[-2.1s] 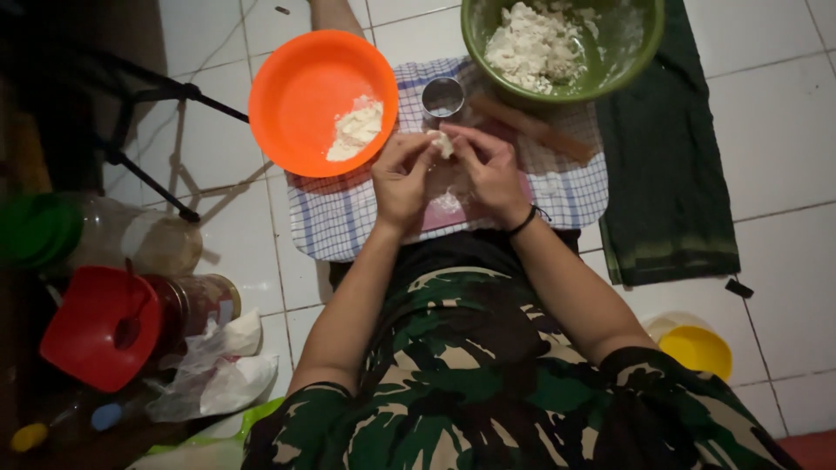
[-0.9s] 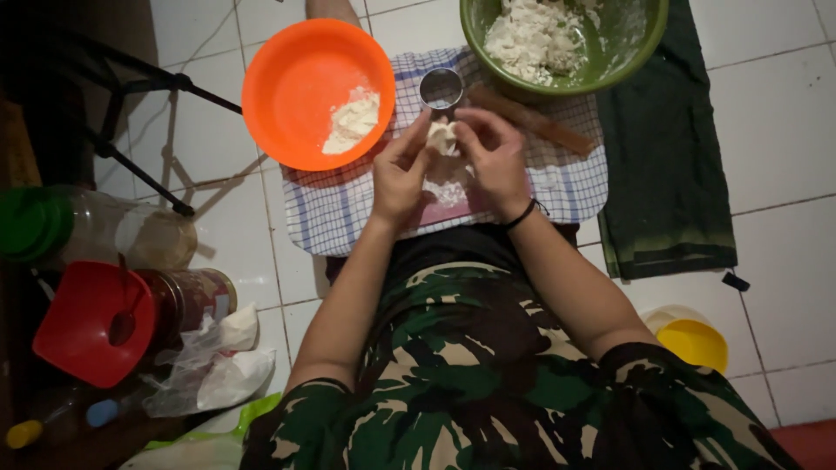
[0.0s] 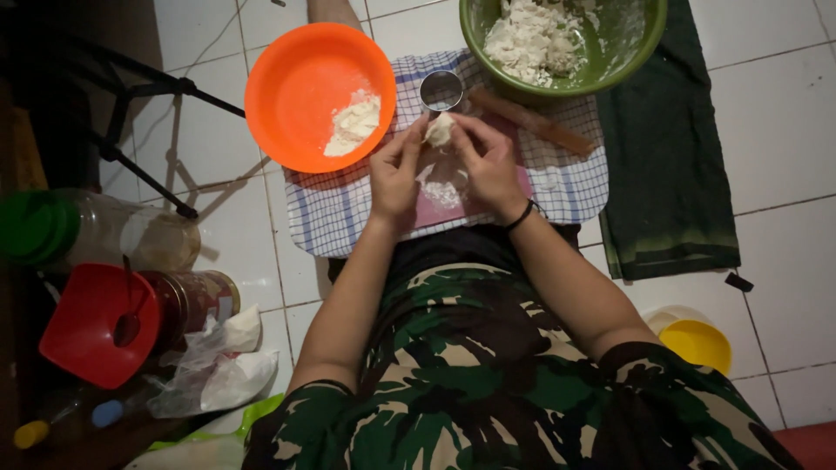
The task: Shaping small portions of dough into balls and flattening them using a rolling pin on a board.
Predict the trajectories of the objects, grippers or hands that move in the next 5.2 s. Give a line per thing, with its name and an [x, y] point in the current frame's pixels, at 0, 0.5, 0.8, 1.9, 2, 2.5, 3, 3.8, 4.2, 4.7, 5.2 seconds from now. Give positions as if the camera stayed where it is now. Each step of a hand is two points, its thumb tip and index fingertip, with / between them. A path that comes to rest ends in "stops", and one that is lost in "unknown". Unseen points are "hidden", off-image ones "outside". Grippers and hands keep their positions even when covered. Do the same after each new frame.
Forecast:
small piece of white dough: [440, 131] [438, 131] [438, 134] [425, 132] [431, 130] [428, 134] [426, 130] [423, 136] [434, 134] stops
left hand: [420, 134]/[426, 118] [432, 141]/[427, 126] [430, 142]/[425, 132] [429, 136]/[422, 128] [420, 132]/[420, 123] [425, 136]/[420, 123] [419, 129]/[417, 119] [424, 136]/[421, 123] [422, 134]/[425, 115] [424, 131]/[416, 108] [438, 136]/[430, 119]
right hand: [448, 132]/[441, 118] [437, 144]/[440, 118] [435, 146]/[440, 130] [426, 154]/[433, 114] [424, 155]/[437, 111] [430, 152]/[432, 124] [422, 148]/[425, 116] [431, 144]/[427, 137] [432, 144]/[434, 111] [433, 142]/[432, 124] [434, 142]/[436, 129]

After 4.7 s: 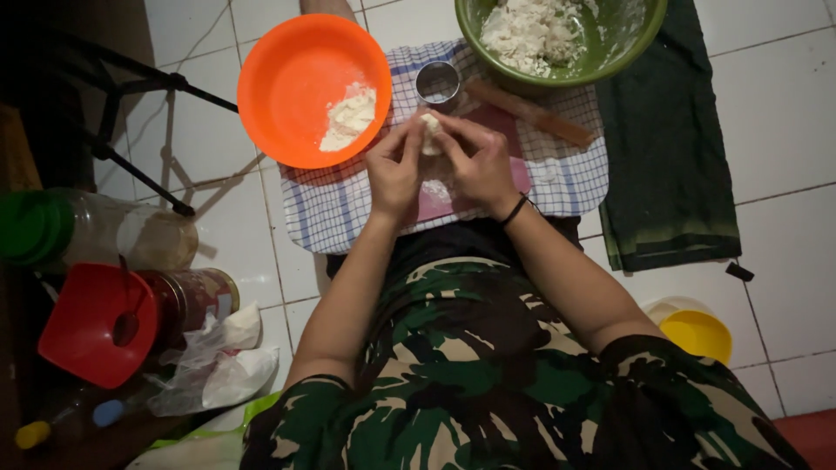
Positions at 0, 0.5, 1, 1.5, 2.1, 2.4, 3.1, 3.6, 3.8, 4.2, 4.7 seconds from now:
small piece of white dough: [430, 131] [431, 133] [418, 128] [415, 139] [421, 135] [434, 136] [429, 129] [435, 136] [437, 138] stops
left hand: [421, 128]/[414, 105] [436, 133]/[428, 116] [423, 127]/[414, 112] [419, 127]/[420, 115] [416, 138]/[414, 119] [435, 146]/[432, 135] [421, 132]/[412, 120] [428, 141]/[424, 124] [434, 138]/[430, 121] [427, 135]/[427, 128] [422, 133]/[417, 118]
right hand: [431, 139]/[430, 120] [432, 138]/[434, 126] [425, 144]/[428, 116] [425, 148]/[421, 126] [493, 110]/[455, 78] [443, 146]/[459, 80] [435, 135]/[437, 112] [433, 146]/[436, 130] [434, 148]/[434, 134] [436, 148]/[447, 122] [423, 156]/[426, 111]

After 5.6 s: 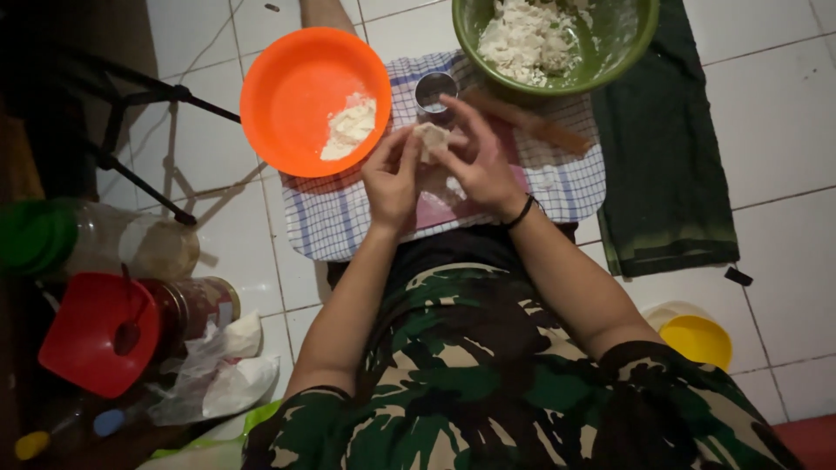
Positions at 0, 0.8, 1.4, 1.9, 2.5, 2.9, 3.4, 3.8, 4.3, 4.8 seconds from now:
small piece of white dough: [432, 141] [422, 137] [418, 144] [416, 142] [416, 148] [424, 142] stops
right hand: [428, 157]/[438, 100] [420, 160]/[429, 108] [418, 157]/[415, 126] [423, 154]/[420, 129] [422, 163]/[420, 117] [421, 158]/[419, 115] [423, 165]/[426, 105] [430, 155]/[438, 106] [434, 154]/[441, 99] [444, 144]/[442, 129]

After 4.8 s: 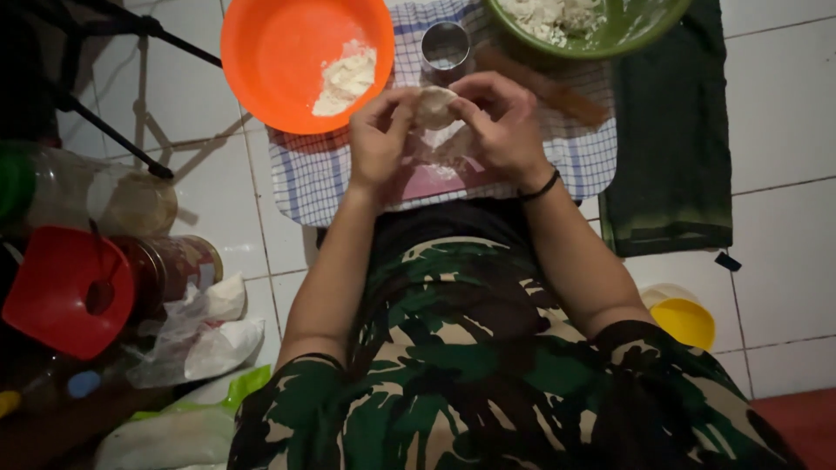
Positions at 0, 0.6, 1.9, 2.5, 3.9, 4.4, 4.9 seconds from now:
small piece of white dough: [435, 107] [413, 135] [341, 101] [438, 106] [350, 144] [331, 137] [399, 113]
left hand: [415, 104]/[424, 97] [406, 127]/[410, 120] [320, 100]/[321, 90] [422, 99]/[431, 88] [335, 143]/[348, 126] [302, 130]/[321, 119] [377, 92]/[407, 91]
right hand: [453, 109]/[452, 91] [415, 83]/[401, 75] [424, 14]/[376, 45] [449, 116]/[435, 95] [344, 107]/[350, 96] [342, 100]/[342, 90] [412, 141]/[393, 116]

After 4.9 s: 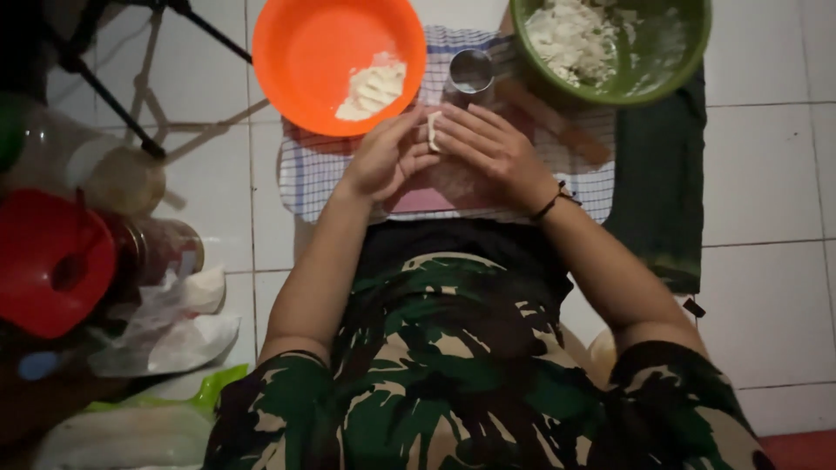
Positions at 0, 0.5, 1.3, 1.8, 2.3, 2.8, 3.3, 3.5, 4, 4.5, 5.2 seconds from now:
small piece of white dough: [436, 132] [472, 129] [468, 140] [470, 129] [459, 136] [465, 132] [473, 134] [474, 132] [477, 131] [485, 127] [467, 134]
left hand: [416, 109]/[442, 112] [469, 131]/[468, 118] [465, 127]/[462, 111] [461, 122]/[454, 110] [469, 127]/[462, 120] [464, 125]/[454, 107] [465, 128]/[463, 107] [435, 116]/[417, 78] [413, 128]/[394, 81] [429, 105]/[452, 104] [463, 130]/[463, 116]
right hand: [447, 160]/[434, 134] [479, 130]/[482, 123] [469, 140]/[478, 120] [468, 138]/[486, 99] [457, 149]/[470, 114] [467, 138]/[476, 111] [457, 146]/[471, 110] [472, 144]/[481, 109] [473, 135]/[486, 101] [487, 130]/[496, 106] [479, 146]/[478, 130]

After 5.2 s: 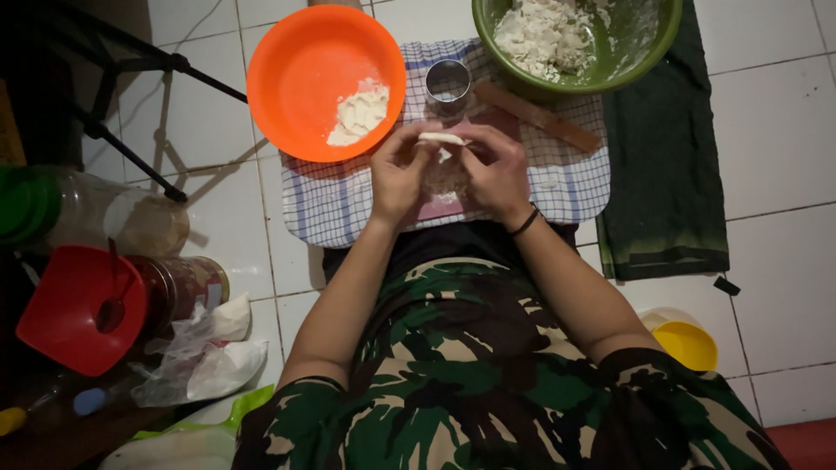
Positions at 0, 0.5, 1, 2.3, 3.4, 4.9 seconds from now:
left hand: [436, 135]/[435, 121] [441, 140]/[432, 123] [446, 144]/[441, 129] [443, 143]/[436, 124] [438, 140]/[432, 129] [425, 130]/[418, 118]
right hand: [457, 148]/[451, 133] [470, 131]/[460, 102] [451, 142]/[458, 128] [452, 141]/[451, 132] [447, 144]/[454, 131] [430, 154]/[439, 132]

